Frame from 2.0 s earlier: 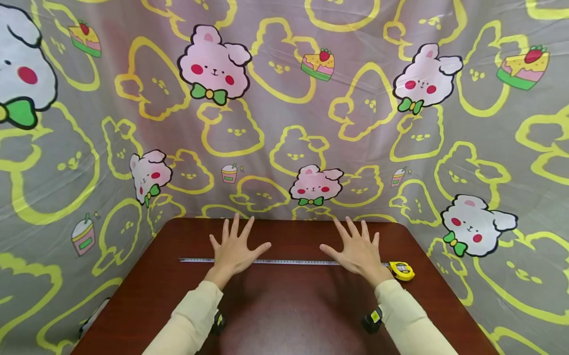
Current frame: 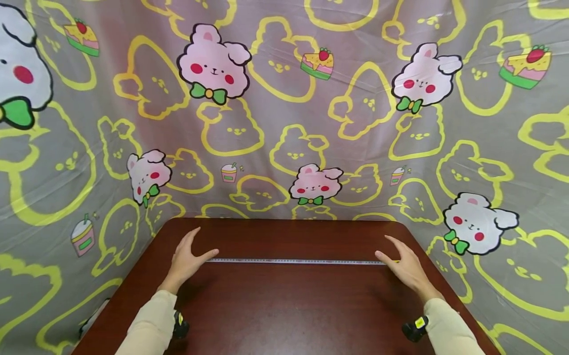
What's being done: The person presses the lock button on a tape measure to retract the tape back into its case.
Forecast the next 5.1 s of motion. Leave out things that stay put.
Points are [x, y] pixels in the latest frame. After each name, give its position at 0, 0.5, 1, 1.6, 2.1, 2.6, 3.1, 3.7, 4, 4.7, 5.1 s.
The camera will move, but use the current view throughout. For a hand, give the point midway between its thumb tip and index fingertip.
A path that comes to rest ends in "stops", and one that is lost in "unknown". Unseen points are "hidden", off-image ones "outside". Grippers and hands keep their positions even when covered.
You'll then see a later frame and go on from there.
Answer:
yellow tape measure: [402, 267] [402, 267] [402, 267] [399, 267] [400, 267] [403, 267] [411, 262] [419, 249] [421, 243] [424, 236] [425, 233]
left hand: [206, 239] [189, 248] [186, 256] [187, 260] [185, 261] [186, 259] [186, 252] [181, 238] [179, 232] [176, 223] [174, 223]
right hand: [382, 244] [394, 254] [399, 263] [396, 267] [397, 267] [400, 267] [407, 261] [412, 247] [414, 241] [418, 231] [421, 228]

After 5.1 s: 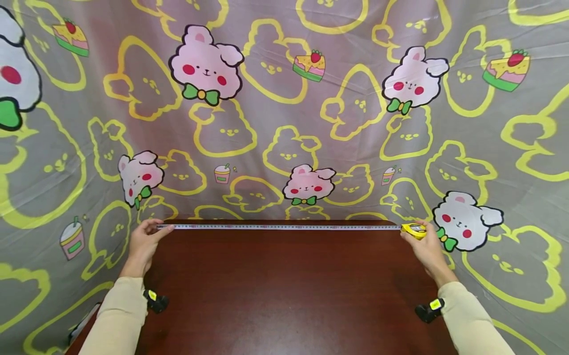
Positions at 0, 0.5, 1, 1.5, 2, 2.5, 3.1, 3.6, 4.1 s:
yellow tape measure: [414, 231] [413, 229] [407, 228] [403, 229] [398, 228] [391, 227] [386, 229] [382, 229] [379, 228]
left hand: [167, 224] [165, 224] [167, 223] [171, 222] [172, 222] [177, 223] [181, 223] [186, 225] [189, 225]
right hand: [411, 226] [409, 226] [403, 224] [399, 224] [393, 224] [386, 225] [381, 226] [377, 227] [374, 227]

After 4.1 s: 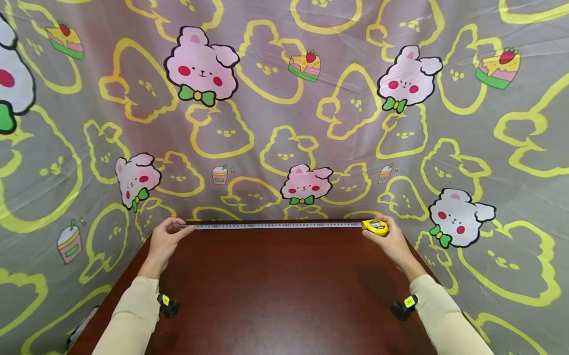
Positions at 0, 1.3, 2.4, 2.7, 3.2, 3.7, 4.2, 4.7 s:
yellow tape measure: [376, 227] [362, 229] [353, 230] [351, 231] [345, 231] [341, 231] [338, 232] [335, 232]
left hand: [187, 226] [195, 229] [207, 230] [209, 230] [213, 230] [216, 230] [219, 229] [224, 230]
right hand: [371, 225] [357, 229] [347, 230] [345, 230] [339, 231] [335, 230] [332, 232] [328, 232]

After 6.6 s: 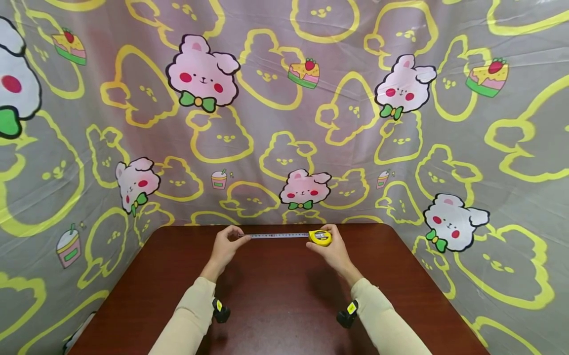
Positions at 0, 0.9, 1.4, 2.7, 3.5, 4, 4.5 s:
yellow tape measure: [321, 238] [315, 241] [309, 243] [304, 247] [299, 246] [297, 247] [294, 247]
left hand: [246, 236] [252, 239] [255, 242] [266, 244] [274, 245] [279, 245] [282, 244]
right hand: [314, 237] [308, 241] [303, 244] [297, 247] [292, 247] stops

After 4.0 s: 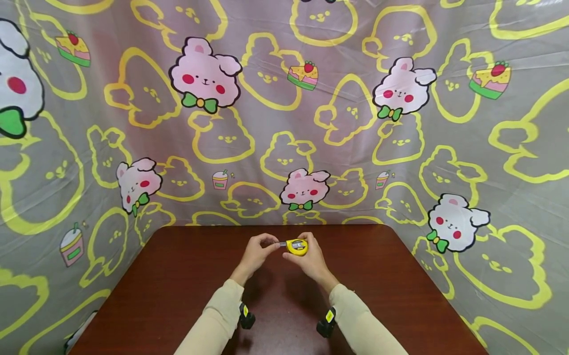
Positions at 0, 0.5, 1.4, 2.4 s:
yellow tape measure: [297, 247] [294, 246] [297, 247] [301, 265]
right hand: [291, 247] [288, 248] [291, 248] [295, 266]

